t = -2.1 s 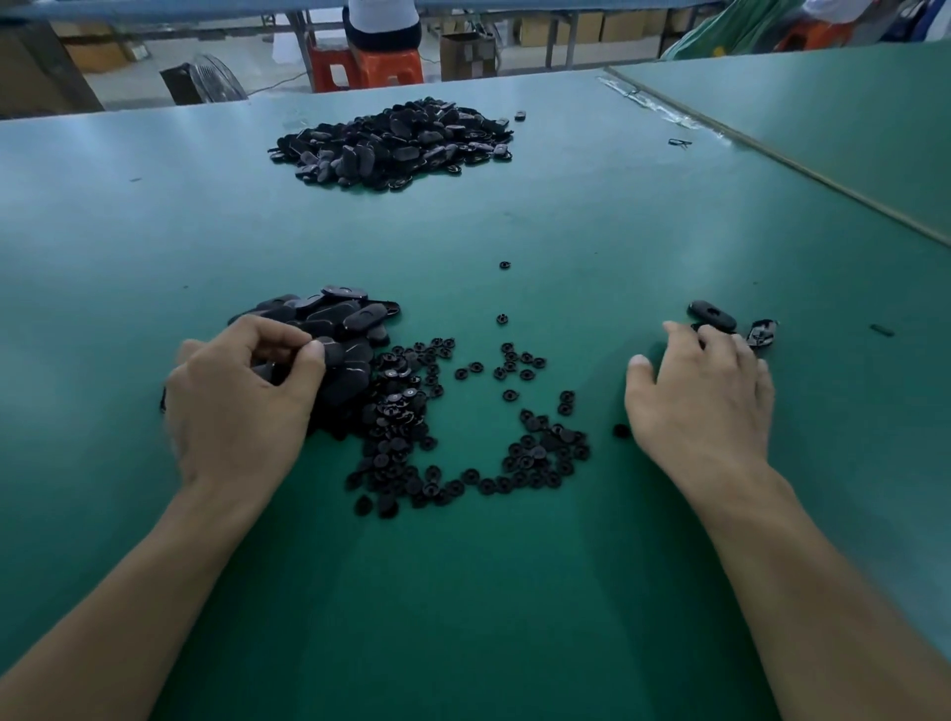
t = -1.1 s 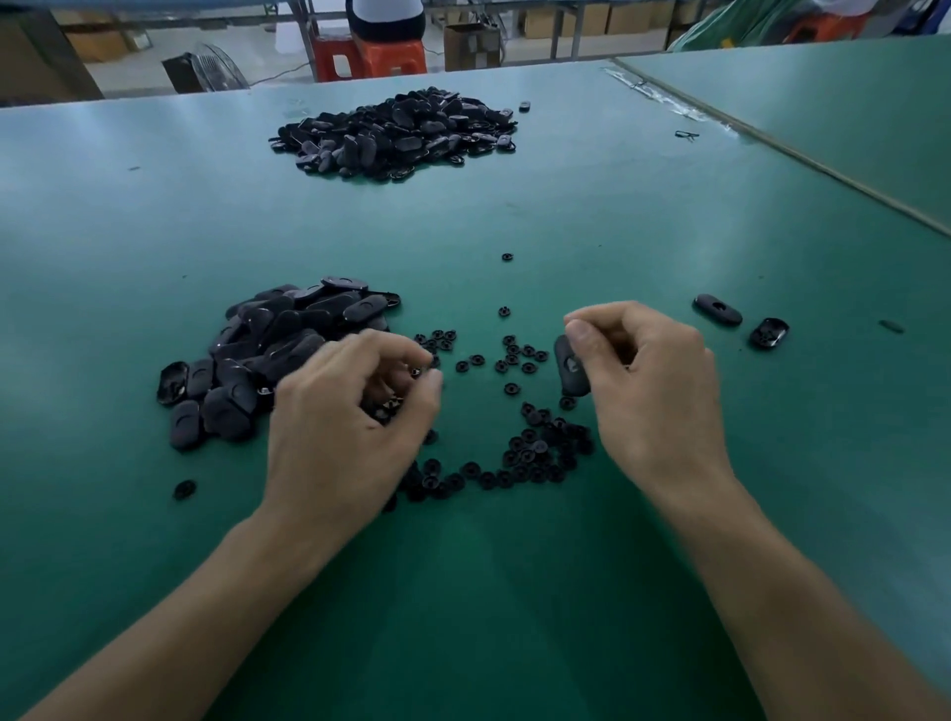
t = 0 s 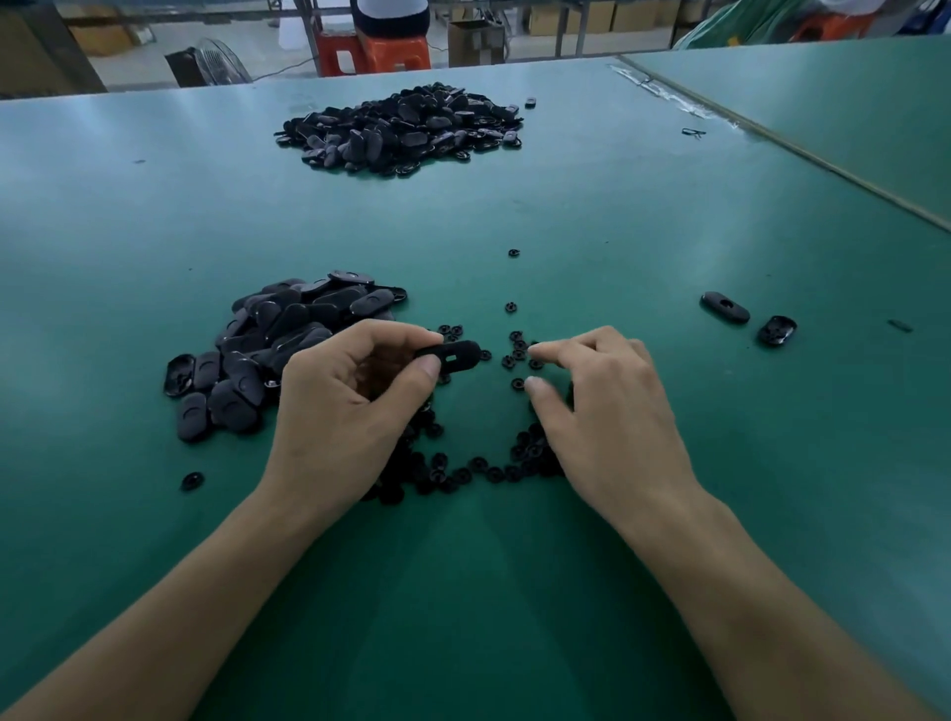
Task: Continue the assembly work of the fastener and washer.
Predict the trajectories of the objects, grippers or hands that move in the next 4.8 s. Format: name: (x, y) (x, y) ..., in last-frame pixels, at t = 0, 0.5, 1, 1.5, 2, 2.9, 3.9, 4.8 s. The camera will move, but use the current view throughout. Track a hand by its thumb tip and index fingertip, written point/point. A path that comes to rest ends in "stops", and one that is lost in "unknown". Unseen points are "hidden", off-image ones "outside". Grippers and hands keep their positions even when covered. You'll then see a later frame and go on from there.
black oval plastic fastener: (450, 355) (444, 339) (444, 347) (451, 360) (456, 369) (453, 375) (451, 382) (306, 354)
small black round washer: (517, 384) (517, 380) (508, 358) hidden hidden hidden hidden hidden
left hand: (436, 357)/(445, 341) (433, 350)/(434, 331) (431, 355)/(436, 327) (442, 371)/(444, 338) (456, 387)/(464, 356) (459, 387)/(459, 355) (457, 388)/(451, 363) (352, 323)/(341, 328)
right hand: (532, 368)/(530, 338) (522, 360)/(519, 373) (515, 357)/(501, 337) (479, 363)/(477, 356) (467, 382)/(468, 378) (468, 384)/(459, 365) (466, 386)/(457, 375) (610, 356)/(625, 318)

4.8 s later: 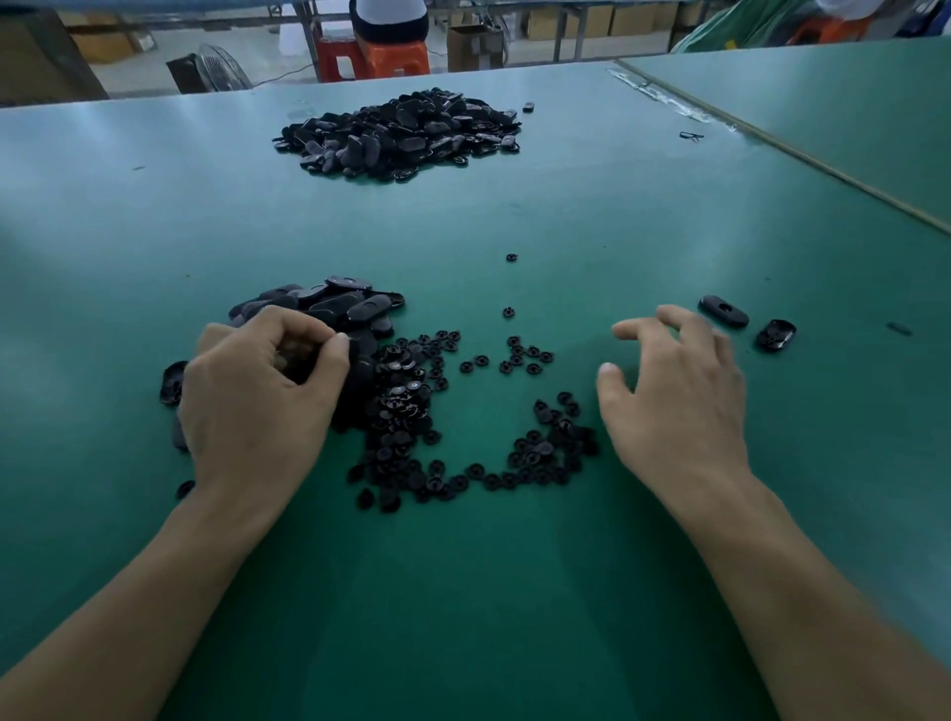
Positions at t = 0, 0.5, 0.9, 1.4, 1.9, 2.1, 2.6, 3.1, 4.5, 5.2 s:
black oval plastic fastener: (774, 336) (774, 336) (756, 321) (655, 355) (513, 364) (460, 391) (436, 378) stops
small black round washer: (541, 406) (541, 406) (541, 406) (541, 406) (541, 406) (541, 406) (541, 406) (531, 405) hidden (480, 361)
left hand: (348, 330)/(337, 335) (327, 332)/(313, 322) (337, 336)/(330, 337) (357, 339)/(351, 342) (470, 391)/(463, 368) (463, 392)/(458, 371) (436, 371)/(428, 362) (427, 373)/(430, 357) (438, 388)/(434, 368) (437, 388)/(433, 366)
right hand: (607, 361)/(623, 323) (634, 353)/(691, 319) (644, 349)/(704, 318) (635, 359)/(642, 342) (538, 348)/(512, 346) (486, 378)/(457, 375) (546, 368)/(544, 360) (525, 389)/(530, 398) (469, 386)/(464, 381) (490, 373)/(483, 369)

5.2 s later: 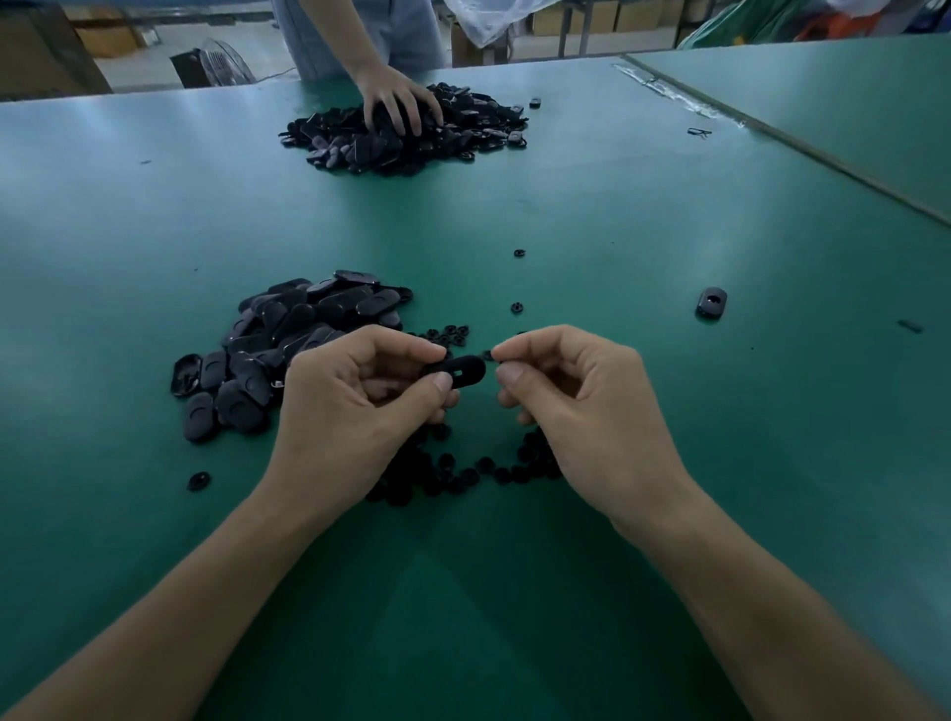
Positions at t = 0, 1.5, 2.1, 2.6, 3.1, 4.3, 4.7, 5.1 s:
black oval plastic fastener: (456, 372) (446, 373) (454, 380) (455, 389) (453, 388) (289, 347) hidden hidden
black oval plastic fastener: (712, 303) (712, 303) (712, 303) (712, 303) (712, 303) (700, 302) (660, 339) (565, 354)
left hand: (447, 382)/(443, 359) (457, 387)/(451, 358) (462, 395)/(450, 359) (462, 405)/(456, 370) (453, 393)/(453, 368) (325, 312)/(324, 317) (344, 318)/(349, 325) (434, 346)/(435, 340)
right hand: (500, 367)/(493, 362) (466, 389)/(448, 367) (474, 387)/(465, 372) (473, 393)/(467, 384) (487, 389)/(464, 372) (657, 336)/(693, 316) (661, 336)/(643, 319) (555, 366)/(550, 339)

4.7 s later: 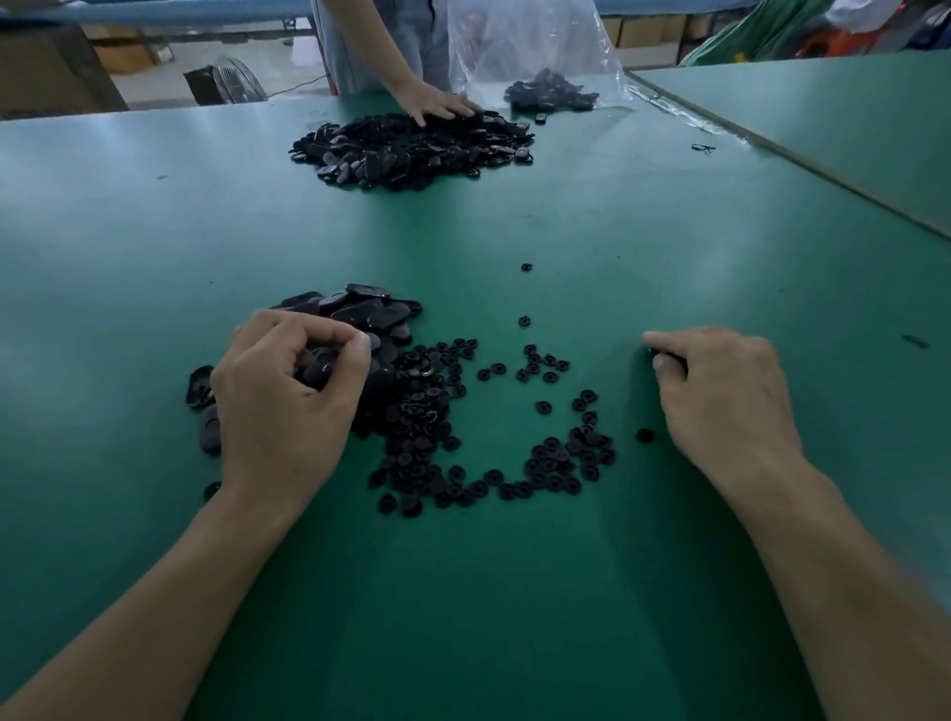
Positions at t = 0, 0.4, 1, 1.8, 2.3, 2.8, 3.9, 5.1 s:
black oval plastic fastener: (666, 354) (575, 370) (462, 395) (455, 381) (462, 385) (450, 387) (475, 394) (478, 394)
small black round washer: (544, 407) (544, 407) (544, 407) (529, 369) (507, 372) (481, 376) hidden hidden
left hand: (357, 332)/(361, 339) (445, 360)/(446, 355) (448, 369)/(449, 357) (432, 362)/(446, 340) (469, 396)/(450, 366) (461, 373)/(457, 359) (476, 408)/(473, 383) (482, 405)/(476, 371)
right hand: (667, 350)/(649, 333) (563, 380)/(559, 353) (551, 388)/(542, 362) (538, 358)/(526, 365) (494, 385)/(490, 380) (480, 382)/(476, 373) (482, 399)/(492, 399) (491, 399)/(490, 389)

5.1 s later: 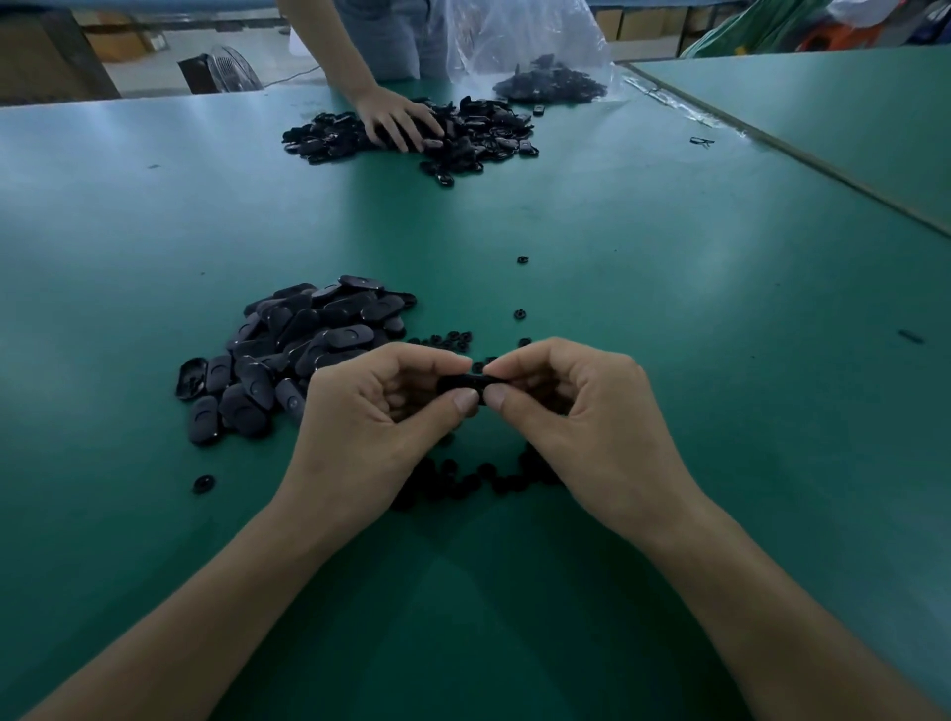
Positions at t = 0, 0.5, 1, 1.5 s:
black oval plastic fastener: (470, 384) (467, 390) (454, 375) (281, 329)
left hand: (475, 397)/(470, 362) (474, 403)/(465, 372) (444, 371)/(442, 357) (300, 325)/(285, 305)
right hand: (484, 391)/(484, 380) (482, 394)/(482, 386) (499, 382)/(483, 364) (525, 374)/(507, 368)

